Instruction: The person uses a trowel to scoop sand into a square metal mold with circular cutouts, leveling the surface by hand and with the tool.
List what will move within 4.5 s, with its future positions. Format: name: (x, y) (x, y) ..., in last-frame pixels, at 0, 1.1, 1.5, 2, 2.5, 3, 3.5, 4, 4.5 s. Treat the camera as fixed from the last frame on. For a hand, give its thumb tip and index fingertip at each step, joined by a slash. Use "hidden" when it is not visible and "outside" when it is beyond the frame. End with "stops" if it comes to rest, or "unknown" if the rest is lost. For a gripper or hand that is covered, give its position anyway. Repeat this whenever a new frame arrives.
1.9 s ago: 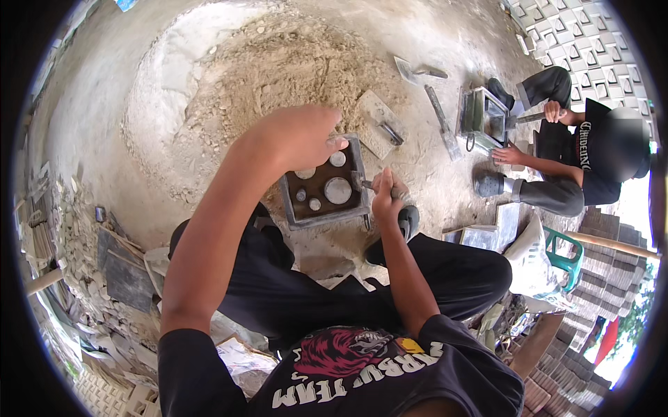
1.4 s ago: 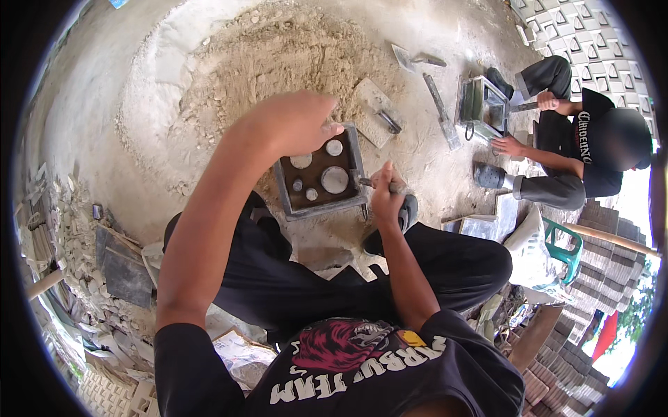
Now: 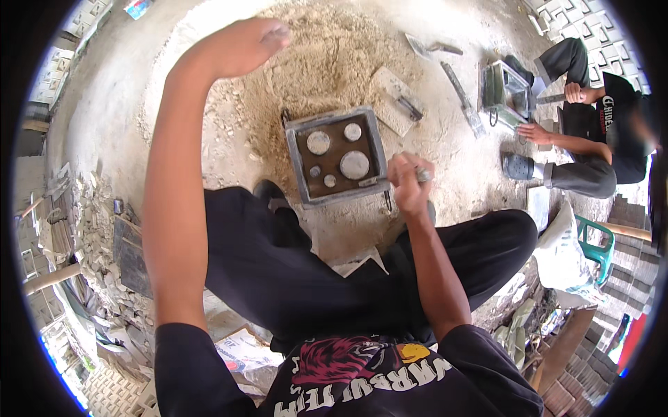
metal tamping tool with flat head: (397, 177) (397, 184) (391, 181) (378, 190) (368, 195) (388, 184) (390, 179) (370, 184) (356, 190)
left hand: (286, 38)/(282, 32) (343, 162)/(334, 145) (350, 143)/(337, 129) (344, 160)/(335, 141) (339, 165)/(329, 154) (350, 162)/(344, 146) (347, 168)/(340, 152) (345, 163)/(337, 146) (328, 155)/(321, 142)
right hand: (402, 157)/(405, 181) (395, 166)/(396, 186) (391, 170)/(395, 191) (374, 174)/(376, 194) (354, 179)/(360, 195) (382, 168)/(385, 190) (384, 165)/(388, 187) (358, 172)/(364, 189) (341, 176)/(349, 194)

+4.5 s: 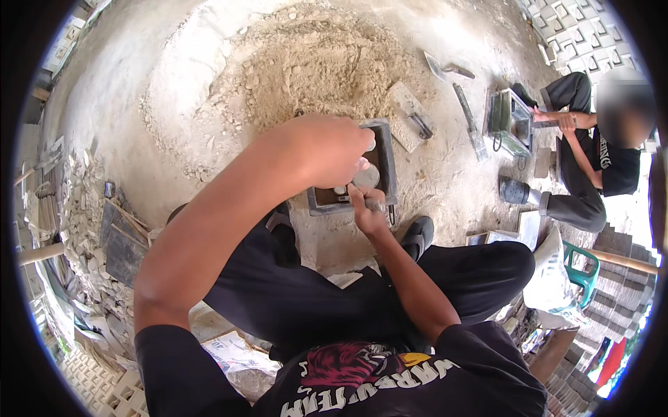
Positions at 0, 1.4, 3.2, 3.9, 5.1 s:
metal tamping tool with flat head: (365, 202) (367, 201) (401, 200) (432, 179) (412, 157)
left hand: (355, 167)/(346, 152) (366, 163)/(355, 149) (376, 175)/(368, 153) (369, 176)/(358, 155) (378, 157)/(365, 144)
right hand: (352, 187)/(358, 206) (357, 191)/(363, 208) (397, 183)/(392, 191) (479, 158)/(453, 174) (406, 140)/(396, 161)

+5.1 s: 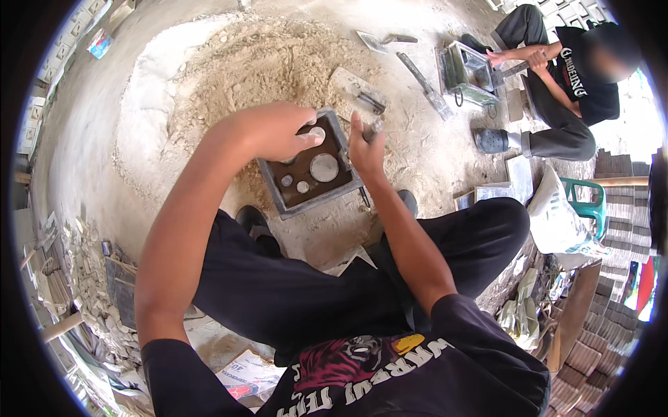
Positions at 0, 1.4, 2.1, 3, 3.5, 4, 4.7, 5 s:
metal tamping tool with flat head: (365, 133) (358, 117) (351, 117) (332, 107) (337, 110) (331, 107) (310, 117) (305, 114)
left hand: (314, 142)/(303, 134) (265, 165)/(279, 187) (264, 171)/(277, 190) (288, 38)/(280, 39) (253, 90)/(238, 85) (256, 94)/(242, 90) (251, 87)/(237, 85) (247, 88)/(233, 85)
right hand: (354, 119)/(351, 142) (352, 95)/(348, 120) (347, 100)/(342, 123) (317, 100)/(330, 112) (329, 104)/(338, 116) (320, 106)/(332, 113) (299, 107)/(306, 121) (291, 107)/(301, 120)

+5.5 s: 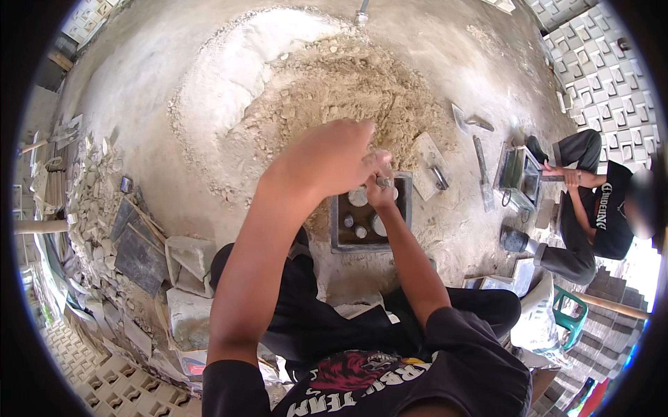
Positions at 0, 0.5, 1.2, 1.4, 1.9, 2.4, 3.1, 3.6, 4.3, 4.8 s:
metal tamping tool with flat head: (381, 181) (373, 188) (366, 186) (358, 191) (367, 194) (388, 185) (381, 181) (364, 183) (373, 186) (349, 177)
left hand: (382, 155)/(361, 135) (386, 164)/(362, 147) (370, 161)/(346, 146) (373, 164)/(351, 144) (376, 162)/(354, 143) (380, 163)/(359, 144) (381, 166)/(357, 150) (372, 164)/(351, 147) (374, 174)/(352, 150) (336, 184)/(317, 160)
right hand: (367, 168)/(371, 178) (358, 172)/(352, 170) (346, 179)/(345, 180) (341, 176)/(338, 176) (353, 174)/(353, 182) (376, 165)/(376, 174) (366, 171)/(360, 169) (346, 171)/(342, 165) (356, 172)/(348, 174) (334, 165)/(339, 180)

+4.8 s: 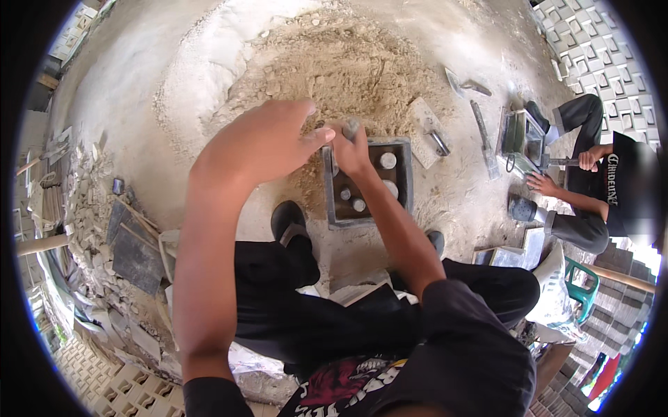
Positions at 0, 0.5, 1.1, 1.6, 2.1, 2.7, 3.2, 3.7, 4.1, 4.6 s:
metal tamping tool with flat head: (345, 141) (349, 159) (352, 169) (341, 185) (374, 191) (383, 204) (374, 200) (378, 192) (390, 180) (390, 179)
left hand: (327, 135)/(305, 114) (336, 118)/(310, 102) (358, 88)/(335, 82) (414, 99)/(380, 75) (303, 133)/(306, 143) (343, 198)/(350, 183) (348, 190)/(353, 179) stops
right hand: (328, 128)/(335, 144) (332, 156)/(337, 168) (335, 167)/(342, 181) (328, 187)/(334, 196) (359, 180)/(362, 195) (375, 192)/(372, 210) (367, 182)/(363, 197) (371, 173)/(370, 189) (388, 156)/(386, 176) (391, 155)/(386, 172)

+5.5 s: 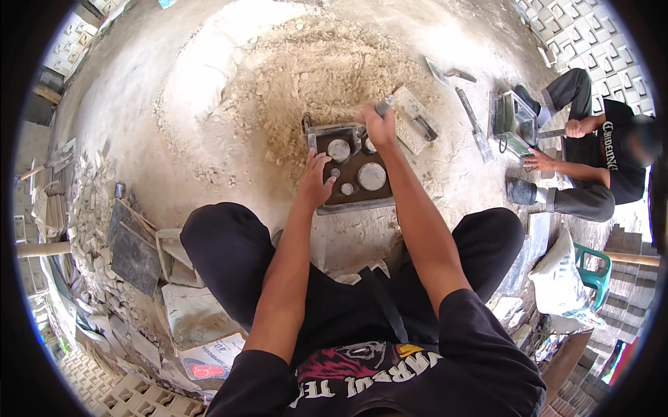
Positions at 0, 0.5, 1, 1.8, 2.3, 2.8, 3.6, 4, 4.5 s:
metal tamping tool with flat head: (376, 117) (376, 130) (372, 143) (360, 149) (343, 133) (353, 134) (348, 188) (336, 168) (349, 194)
left hand: (333, 179)/(330, 160) (332, 177)/(329, 162) (335, 175)/(334, 164) (333, 171)/(324, 165) (331, 172)/(312, 169) (330, 168)/(301, 161) (338, 168)/(315, 148) (324, 168)/(303, 150) (334, 168)/(310, 149)
right hand: (364, 106)/(364, 121) (362, 120)/(363, 131) (360, 133)/(360, 149) (343, 142)/(349, 154) (328, 126)/(333, 141) (336, 108)/(337, 134) (334, 171)/(336, 184) (324, 145)/(327, 170) (327, 186)/(337, 201)

